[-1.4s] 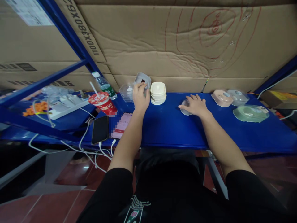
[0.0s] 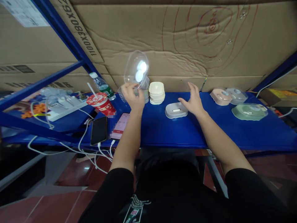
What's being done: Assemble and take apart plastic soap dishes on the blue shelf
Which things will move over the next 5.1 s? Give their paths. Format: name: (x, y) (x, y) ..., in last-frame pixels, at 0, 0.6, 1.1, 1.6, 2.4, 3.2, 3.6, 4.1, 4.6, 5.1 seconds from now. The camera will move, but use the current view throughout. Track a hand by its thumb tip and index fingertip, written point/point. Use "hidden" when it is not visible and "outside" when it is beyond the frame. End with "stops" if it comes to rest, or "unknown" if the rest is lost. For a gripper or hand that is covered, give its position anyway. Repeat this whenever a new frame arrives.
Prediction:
gray slotted soap dish tray: (176, 111) (176, 111) (175, 110) (176, 98) (142, 78) (140, 78) stops
clear soap dish lid: (137, 70) (127, 92) (124, 89) stops
cream soap dish base: hidden hidden hidden (175, 113) (175, 111) (173, 107) (179, 93) (158, 85) stops
clear soap dish lid: (221, 95) (221, 95) (221, 95) (221, 95) (221, 95) (221, 95) (221, 95) (221, 95) (221, 95) (196, 97)
pink slotted soap dish tray: (221, 97) (221, 97) (221, 97) (221, 97) (221, 97) (221, 97) (221, 97) (221, 97) (221, 97) (196, 100)
left hand: (138, 88)/(137, 85) (128, 90)/(125, 87) (155, 94)/(156, 93) (167, 96)/(166, 95) (147, 86)/(144, 82) (145, 86)/(136, 78) (147, 87)/(134, 78) (148, 88)/(134, 79) (149, 88)/(136, 78) (154, 91)/(143, 79)
right hand: (178, 98)/(187, 81) (175, 104)/(178, 92) (173, 118)/(172, 101) (172, 110)/(176, 86) (173, 114)/(173, 101) (180, 114)/(181, 109) (179, 100)/(185, 98) (155, 90)/(161, 85) (191, 93)/(198, 83) (192, 101)/(197, 90)

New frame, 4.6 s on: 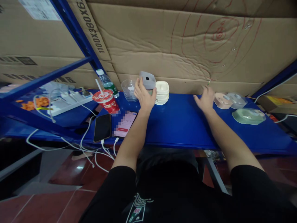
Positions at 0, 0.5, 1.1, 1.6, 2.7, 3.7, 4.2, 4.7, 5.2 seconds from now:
gray slotted soap dish tray: (148, 80) (151, 80) (154, 83) stops
clear soap dish lid: (223, 99) (199, 100) (185, 106) (131, 76) (133, 88) stops
pink slotted soap dish tray: (223, 102) (199, 103) (186, 111) (185, 111) (181, 107) (154, 74) (146, 73) (149, 76) (148, 75)
cream soap dish base: hidden hidden hidden hidden (189, 114) (189, 114) (184, 114) (183, 114) (186, 96)
left hand: (155, 89)/(142, 78) (160, 91)/(149, 80) (177, 107)/(176, 96) (127, 80)/(126, 80) (177, 110)/(175, 98) (147, 82)/(137, 74) (143, 71)/(136, 70) (160, 84)/(154, 78) (184, 113)/(187, 103)
right hand: (194, 96)/(201, 87) (194, 104)/(200, 94) (194, 104)/(183, 103) (193, 98)/(186, 97) (181, 114)/(179, 102) (186, 106)/(183, 98) (180, 115)/(178, 105) (186, 124)/(179, 111) (184, 105)/(188, 101)

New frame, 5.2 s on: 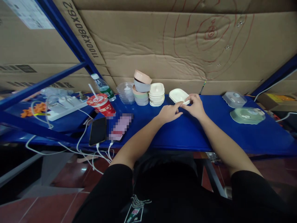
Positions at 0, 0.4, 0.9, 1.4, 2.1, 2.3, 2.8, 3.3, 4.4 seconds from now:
cream soap dish base: (179, 97) (164, 81) (158, 87) stops
clear soap dish lid: (235, 98) (235, 98) (235, 98) (235, 98) (210, 99) (205, 96) (180, 109) (183, 101) (174, 102)
gray slotted soap dish tray: (235, 101) (235, 101) (235, 101) (236, 101) (210, 102) (205, 98) (181, 113) (184, 115) (185, 120)
left hand: (181, 114)/(183, 103) (165, 94)/(162, 90) (157, 94)/(155, 86) (162, 95)/(159, 87) (175, 107)/(176, 103) (175, 108)/(176, 104) (181, 120)/(177, 97) (183, 122)/(178, 95) (181, 125)/(181, 114)
right hand: (180, 105)/(184, 101) (176, 107)/(182, 90) (210, 93)/(219, 89) (214, 102)/(229, 95) (207, 102)/(211, 96) (204, 99)/(206, 93) (183, 115)/(182, 108) (190, 95)/(190, 96) (183, 105)/(181, 102)

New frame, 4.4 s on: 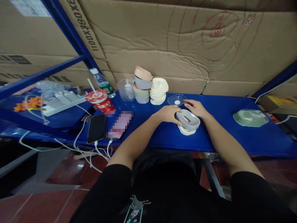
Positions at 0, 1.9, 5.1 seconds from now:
gray slotted soap dish tray: (187, 120) (197, 96) (200, 98)
cream soap dish base: (187, 129) (187, 129) (186, 103)
clear soap dish lid: (251, 116) (251, 116) (207, 96)
left hand: (181, 125)/(182, 114) (173, 107)/(171, 106) (183, 112)/(182, 100)
right hand: (185, 105)/(182, 101) (202, 94)/(200, 94) (199, 100)/(203, 88)

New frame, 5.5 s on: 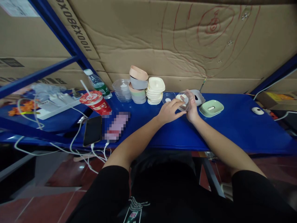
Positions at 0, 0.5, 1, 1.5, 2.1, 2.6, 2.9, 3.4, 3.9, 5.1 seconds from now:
clear soap dish lid: (183, 102) (170, 98) (170, 97) stops
green slotted soap dish tray: (211, 108) (211, 108) (208, 110) (209, 110) (208, 111) (188, 116) (183, 117) (186, 112) (184, 101) (183, 98)
cream soap dish base: hidden hidden hidden hidden hidden hidden hidden (189, 120) (189, 120) (197, 127)
left hand: (186, 112)/(184, 104) (169, 103)/(172, 100) (168, 104)/(170, 102) (171, 106)/(171, 102) (175, 106)/(174, 100) (182, 125)/(184, 108) (180, 128)/(184, 105) (180, 125)/(181, 101) (178, 102)/(175, 96) (189, 130)/(190, 121)
right hand: (193, 97)/(186, 88) (186, 97)/(192, 83) (198, 111)/(203, 99) (201, 111)/(204, 105) (201, 111)/(204, 104) (187, 123)/(182, 108) (184, 127)/(177, 112) (187, 114)/(184, 104) (191, 98)/(194, 100) (188, 101)/(190, 96)

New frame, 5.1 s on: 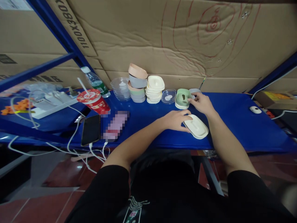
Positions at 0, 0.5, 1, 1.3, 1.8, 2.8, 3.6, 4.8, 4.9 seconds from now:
green slotted soap dish tray: (183, 97) (184, 96) (184, 96) (184, 96) (184, 96) (184, 96) (189, 89) (173, 119) (172, 119)
cream soap dish base: (196, 126) (193, 108) (195, 99) (197, 95) (196, 94) (170, 120) (171, 123) (171, 123) hidden
left hand: (189, 129)/(190, 120) (186, 114)/(185, 109) (177, 108)/(177, 100) (175, 109)/(174, 99) (175, 111)/(172, 99) (178, 104)/(177, 100) (177, 115)/(174, 101) (178, 118)/(178, 104) (174, 107)/(174, 99)

